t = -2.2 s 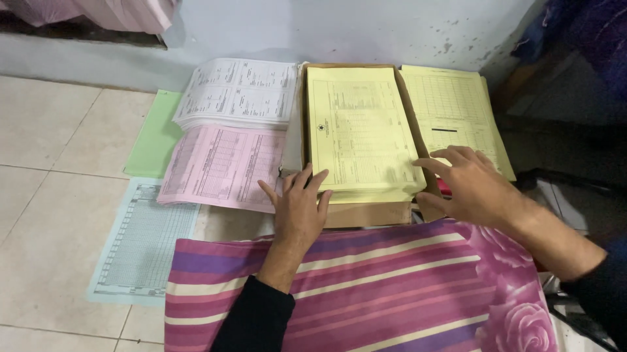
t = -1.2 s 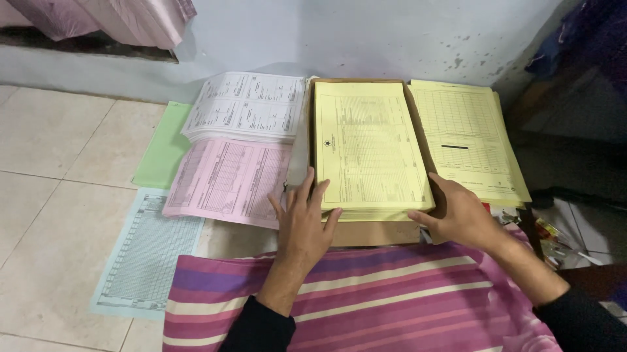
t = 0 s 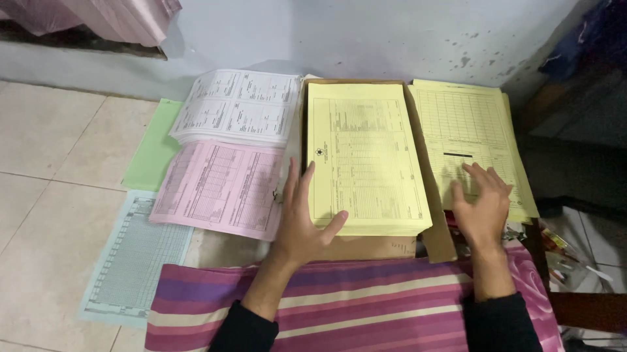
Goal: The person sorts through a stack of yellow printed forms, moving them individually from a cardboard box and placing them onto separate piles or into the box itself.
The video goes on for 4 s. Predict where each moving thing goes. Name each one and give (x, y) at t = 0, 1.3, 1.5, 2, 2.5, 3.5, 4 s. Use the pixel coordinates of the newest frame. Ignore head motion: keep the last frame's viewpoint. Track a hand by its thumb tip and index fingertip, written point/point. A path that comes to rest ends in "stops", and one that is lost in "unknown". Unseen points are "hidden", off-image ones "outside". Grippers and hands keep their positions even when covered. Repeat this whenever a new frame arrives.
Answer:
thick stack of yellow forms: (364, 156) (364, 155) (364, 155) (366, 157) (367, 154) (377, 231) (374, 267)
left hand: (348, 218)/(312, 161) (352, 238)/(337, 208) (325, 248)/(332, 243) (330, 227)/(331, 226) (365, 192)/(326, 219) (355, 295)/(331, 287) (344, 327)/(312, 295)
right hand: (455, 182)/(464, 165) (431, 217)/(430, 195) (415, 243)/(399, 237) (412, 229)/(390, 233) (401, 213)/(395, 227) (424, 220)/(404, 220) (411, 244)/(398, 236)

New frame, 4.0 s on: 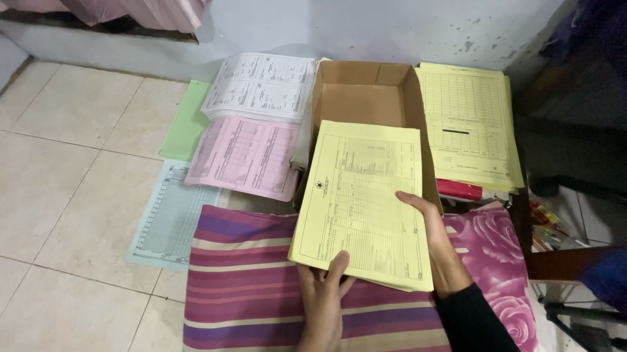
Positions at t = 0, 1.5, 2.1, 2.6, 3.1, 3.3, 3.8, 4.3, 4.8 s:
thick stack of yellow forms: (364, 201) outside outside outside outside outside outside (151, 290) (145, 292)
left hand: (342, 257)/(318, 237) outside outside outside unknown
right hand: (399, 194)/(392, 194) (123, 340)/(151, 314) (167, 331)/(201, 294) (141, 335)/(116, 328) (346, 170)/(347, 126) (398, 158)/(409, 128) (403, 154)/(409, 140) (406, 158)/(410, 147) (429, 157)/(429, 148)

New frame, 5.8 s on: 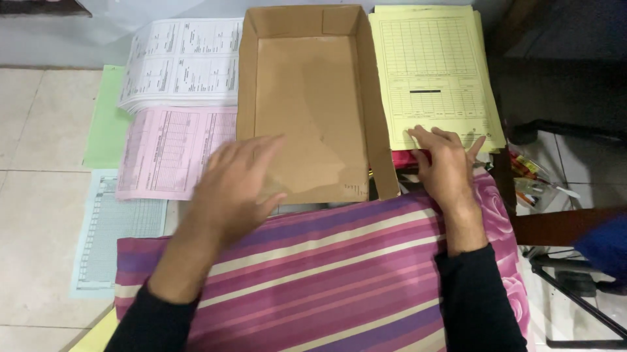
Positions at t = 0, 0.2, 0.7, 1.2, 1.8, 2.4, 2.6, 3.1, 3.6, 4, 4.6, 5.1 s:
shallow cardboard box: (310, 108) (312, 104) (313, 79) (310, 75) stops
yellow form with black bar: (433, 80) (433, 80) (433, 76) (413, 66) (326, 98) (311, 89) (306, 87) (305, 116) (281, 148) (296, 163) (320, 136) (315, 114)
left hand: (282, 200)/(280, 140) (308, 179)/(326, 154) (319, 165)/(324, 152) (331, 175)/(319, 131) (283, 168)/(279, 164) (289, 156)/(275, 134) (287, 155)/(270, 135) (328, 209)/(272, 129) (237, 148)/(238, 135) (246, 137)/(215, 109) (264, 167)/(249, 141) (331, 207)/(323, 162)
right hand: (416, 157)/(409, 135) (414, 146)/(410, 137) (423, 144)/(423, 133) (443, 114)/(436, 111) (317, 175)/(310, 171) (347, 143)/(338, 140) (347, 144)/(338, 141) (335, 158)/(339, 148) (349, 157)/(360, 111) (360, 166)/(366, 145) (378, 162)/(379, 152) (371, 163)/(384, 129)

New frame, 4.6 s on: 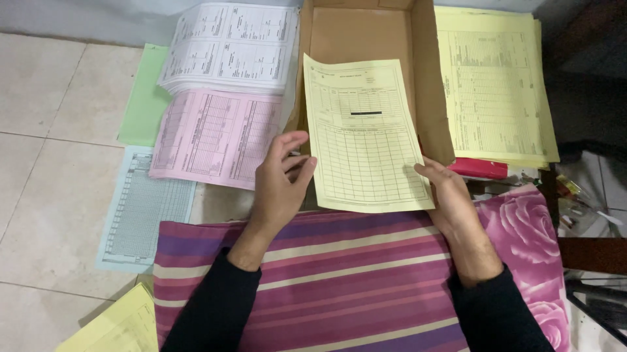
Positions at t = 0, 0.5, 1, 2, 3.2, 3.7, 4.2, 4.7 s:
yellow form with black bar: (364, 135) (371, 112) (369, 81) (372, 67) (327, 63) (327, 63) hidden hidden
yellow printed form: (492, 84) (492, 84) (492, 84) (493, 79) (401, 84) (362, 85) (362, 79) (362, 70)
left hand: (314, 162)/(301, 134) (372, 208)/(368, 161) (369, 166)/(359, 128) (377, 168)/(369, 133) (354, 169)/(341, 141) (340, 166)/(348, 133) (351, 170)/(334, 132) (358, 158)/(334, 122)
right hand: (422, 168)/(421, 157) (422, 168)/(441, 134) (459, 136)/(481, 114) (451, 149)/(464, 119) (378, 139)/(364, 129) (351, 160)/(350, 134) (369, 156)/(370, 129) (391, 139)/(382, 115)

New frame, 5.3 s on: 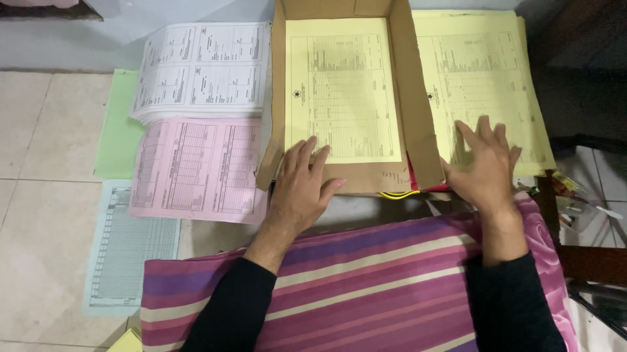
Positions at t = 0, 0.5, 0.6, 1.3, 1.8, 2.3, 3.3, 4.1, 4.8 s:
yellow printed form: (475, 90) (459, 116) (467, 118) (371, 104) (340, 103) (341, 92) stops
yellow printed form: hidden (478, 89) (478, 89) (478, 89) (478, 89) (478, 89) (478, 89) (486, 85) (349, 108)
left hand: (343, 179)/(325, 146) (340, 179)/(325, 146) (339, 179)/(325, 146) (343, 178)/(360, 176) (320, 170)/(325, 168) (334, 175)/(330, 163) (336, 178)/(328, 160) (335, 176)/(327, 158) (337, 177)/(344, 178)
right hand: (441, 158)/(461, 118) (489, 159)/(496, 114) (516, 156)/(505, 118) (360, 172)/(350, 163) (367, 179)/(365, 159) (375, 164)/(363, 150) (439, 161)/(457, 122) (517, 130)/(526, 109) (362, 171)/(343, 158)

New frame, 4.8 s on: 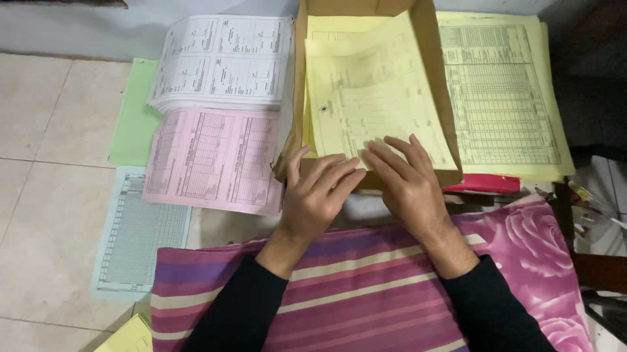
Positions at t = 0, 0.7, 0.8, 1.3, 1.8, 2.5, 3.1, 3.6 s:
yellow printed form: (376, 100) (360, 88) (360, 89) (362, 89) (362, 89) (362, 89) (362, 89) hidden
yellow form with dense table: (498, 96) (498, 96) (498, 96) (498, 96) (498, 96) (506, 82) (371, 97) (366, 93)
left hand: (356, 171)/(364, 172) (350, 172)/(346, 156) (354, 174)/(347, 154) (356, 177)/(346, 150) (357, 180)/(348, 152) (354, 179)/(344, 150) (349, 173)/(353, 170) (330, 170)/(337, 159)
right hand: (381, 166)/(363, 152) (377, 166)/(369, 152) (378, 165)/(369, 151) (482, 135)/(499, 104) (455, 156)/(470, 119) (543, 145)/(530, 109) (390, 175)/(382, 159) (383, 176)/(379, 158)

